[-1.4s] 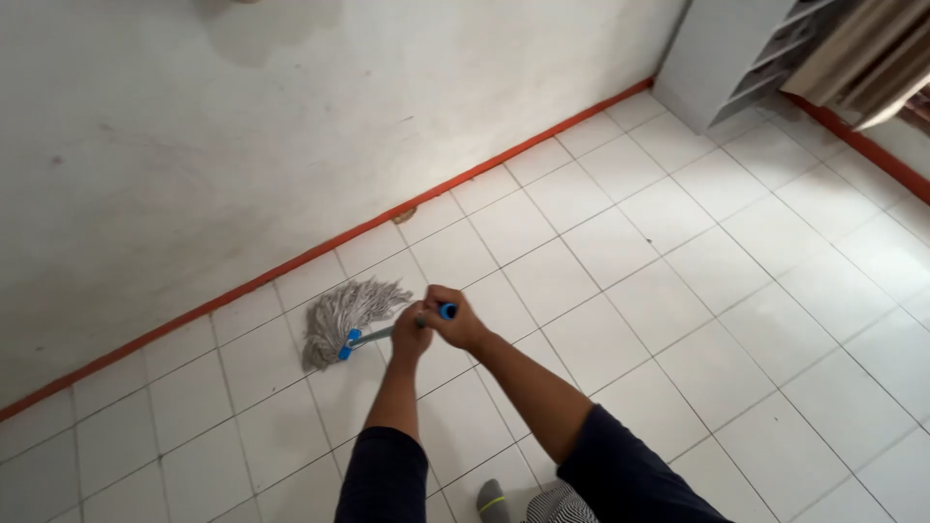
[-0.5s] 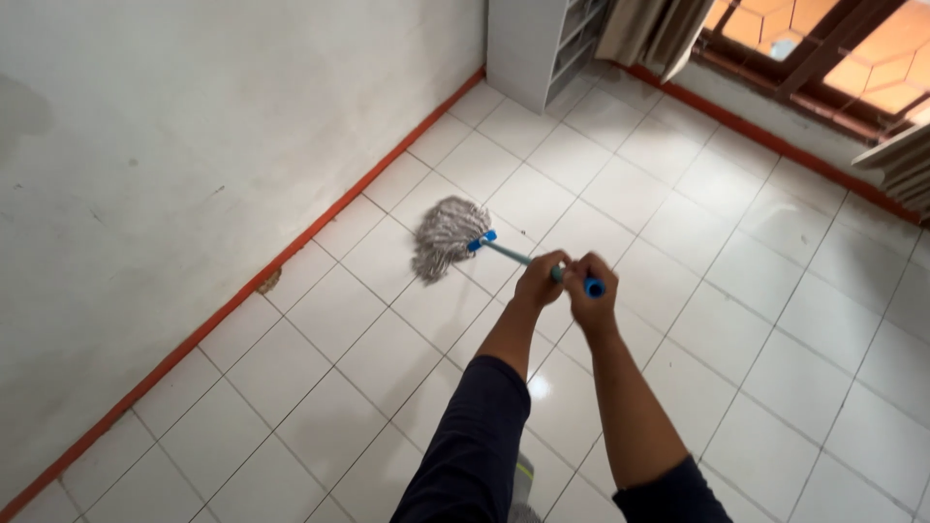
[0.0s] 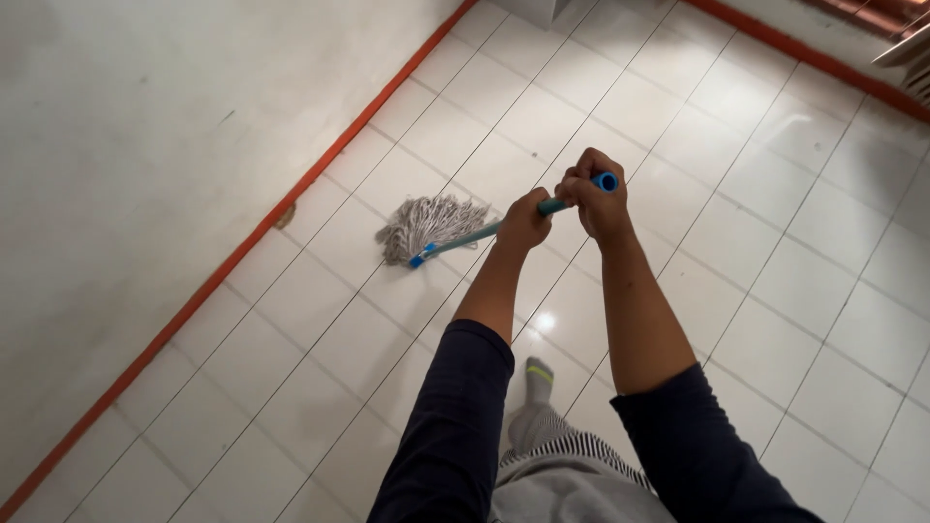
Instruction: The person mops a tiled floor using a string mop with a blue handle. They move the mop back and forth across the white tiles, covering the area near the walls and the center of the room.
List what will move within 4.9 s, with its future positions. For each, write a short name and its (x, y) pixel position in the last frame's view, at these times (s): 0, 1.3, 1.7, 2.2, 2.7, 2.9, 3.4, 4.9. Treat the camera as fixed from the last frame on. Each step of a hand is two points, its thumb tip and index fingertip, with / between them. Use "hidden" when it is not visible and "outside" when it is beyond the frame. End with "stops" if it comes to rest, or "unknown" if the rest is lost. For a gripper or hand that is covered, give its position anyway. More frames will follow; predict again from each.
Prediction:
string mop with blue handle: (468, 238) (675, 221) (683, 223) (501, 266) (370, 317) (396, 305) (578, 191) (399, 277)
left hand: (546, 216)/(546, 210) (735, 253)/(743, 239) (746, 264)/(764, 252) (573, 277)/(578, 269) (435, 299)/(431, 296) (459, 287)/(460, 282) (628, 198)/(633, 199) (467, 289)/(472, 281)
right hand: (564, 183)/(586, 187) (799, 253)/(813, 273) (820, 254)/(837, 272) (616, 270)/(633, 278) (437, 309)/(454, 309) (469, 293)/(485, 295) (687, 194)/(702, 204) (486, 294)/(503, 294)

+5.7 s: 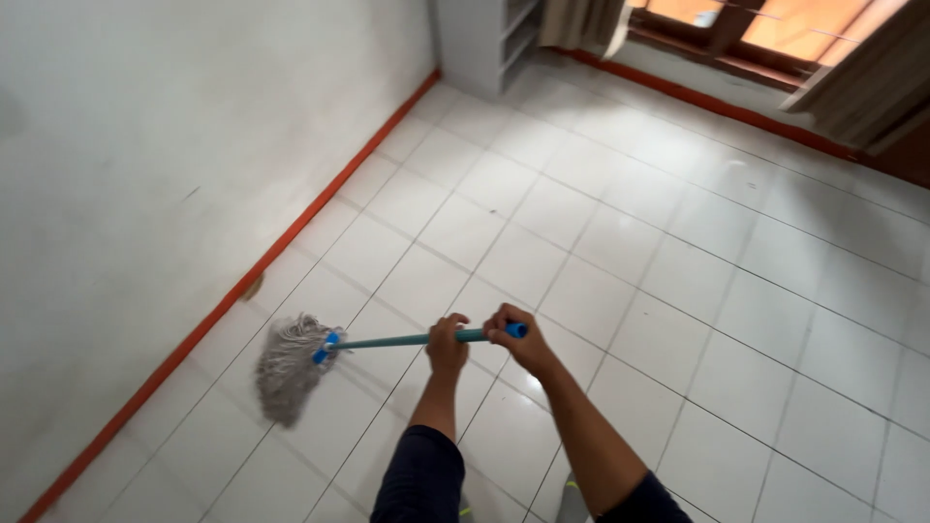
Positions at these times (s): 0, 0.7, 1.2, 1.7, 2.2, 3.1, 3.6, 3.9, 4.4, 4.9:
string mop with blue handle: (388, 341) (733, 292) (815, 351) (644, 268) (492, 244) (690, 260) (915, 362) outside (794, 342) (540, 255)
left hand: (459, 328)/(466, 324) (791, 354)/(807, 350) (878, 437)/(882, 436) (701, 333)/(702, 334) (540, 282)/(541, 281) (727, 297)/(732, 296) (919, 442)/outside outside (833, 425)/(840, 419) (580, 295)/(582, 292)
right hand: (481, 332)/(498, 330) (886, 379)/(908, 400) outside (758, 349)/(758, 357) (563, 283)/(573, 295) (808, 313)/(824, 326) outside outside outside (600, 315)/(612, 326)

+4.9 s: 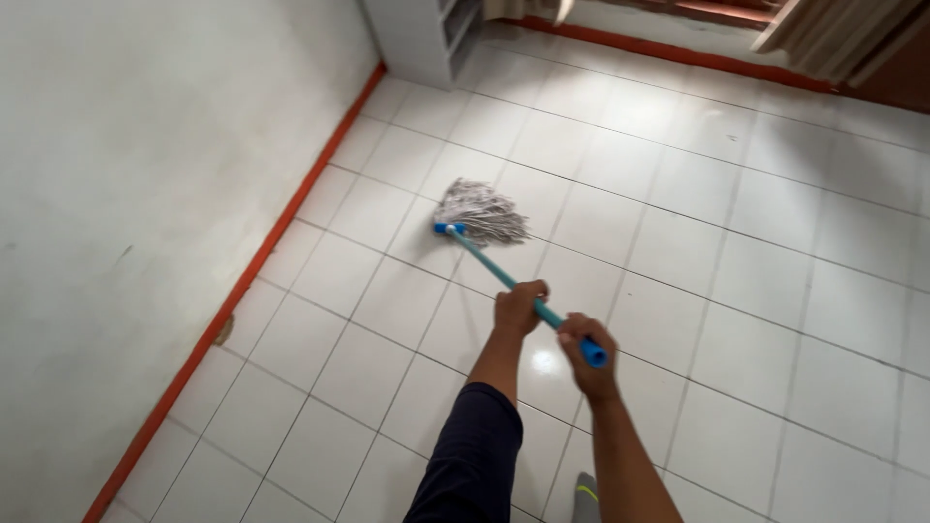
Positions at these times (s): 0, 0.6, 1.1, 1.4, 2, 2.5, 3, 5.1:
string mop with blue handle: (491, 266) (406, 332) (555, 302) (749, 271) outside outside (918, 389) (696, 338)
left hand: (545, 299)/(546, 294) (482, 336)/(486, 335) (614, 312)/(630, 302) (792, 305)/(819, 304) outside outside outside (833, 418)/(832, 419)
right hand: (558, 332)/(573, 341) (503, 375)/(521, 382) (710, 318)/(728, 335) outside outside outside outside outside

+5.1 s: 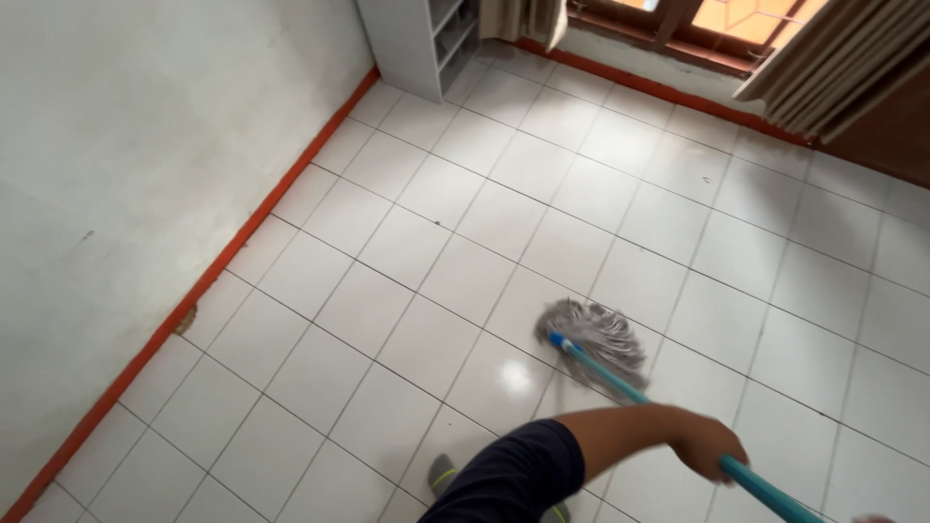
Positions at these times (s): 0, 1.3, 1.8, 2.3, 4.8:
string mop with blue handle: (620, 385) (363, 312) (549, 398) (460, 351) (493, 316)
left hand: (728, 483)/(729, 483) (441, 338)/(451, 335) (655, 457)/(657, 460) (561, 397)/(552, 403) (581, 369)/(581, 374)
right hand: (847, 493)/(851, 483) (463, 360)/(466, 362) unknown

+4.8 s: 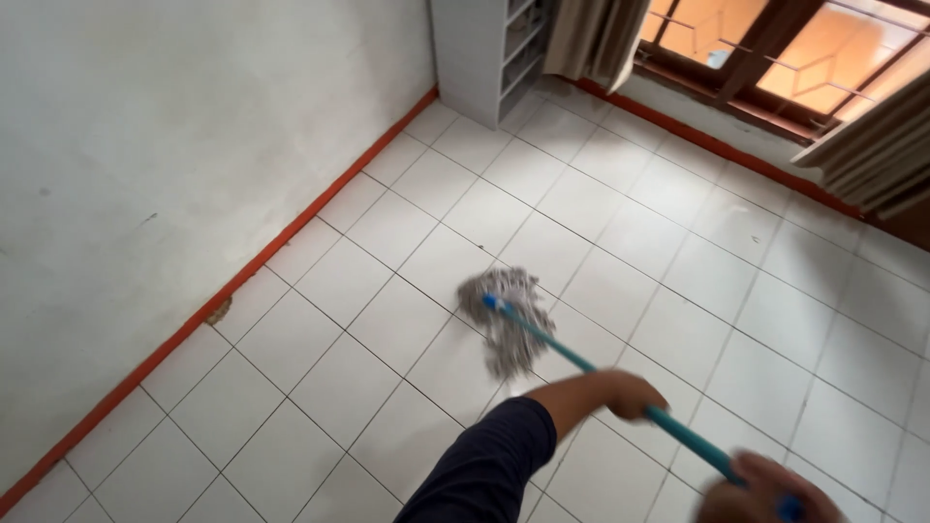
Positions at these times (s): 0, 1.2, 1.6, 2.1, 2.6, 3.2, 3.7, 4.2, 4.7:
string mop with blue handle: (564, 352) (388, 331) (570, 424) outside (600, 394) (401, 258) (325, 295) (411, 365) outside
left hand: (646, 417)/(646, 423) (451, 350)/(458, 339) (655, 442)/(668, 434) outside (675, 457)/(678, 464) (448, 299)/(453, 288) (392, 317)/(390, 310) (483, 375)/(489, 373) outside
right hand: (754, 497)/(749, 465) (484, 346)/(489, 350) (766, 485)/(764, 487) outside outside (453, 312)/(455, 323) (403, 322)/(410, 337) (531, 399)/(540, 412) outside

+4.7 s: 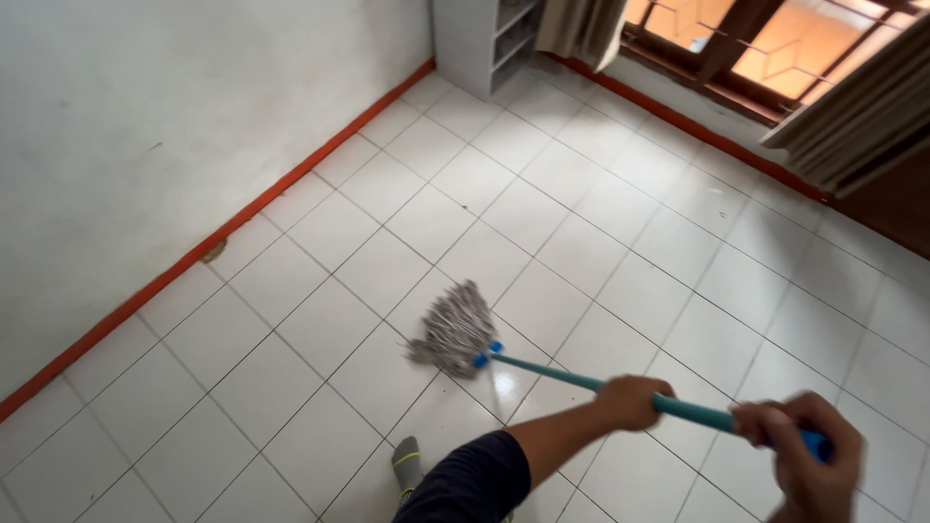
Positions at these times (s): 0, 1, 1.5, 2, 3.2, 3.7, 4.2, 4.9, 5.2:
string mop with blue handle: (564, 376) (371, 270) (288, 227) (410, 257) (656, 455) (424, 412) (492, 434) outside outside
left hand: (659, 407)/(674, 405) (441, 295)/(449, 295) (353, 269)/(350, 255) (477, 272)/(469, 277) (743, 521)/outside (506, 410)/(515, 404) (554, 434)/(565, 426) outside outside
right hand: (763, 404)/(764, 432) (485, 279)/(491, 283) (331, 248)/(341, 261) (481, 258)/(489, 280) outside (558, 404)/(569, 423) (623, 455)/(625, 476) outside outside

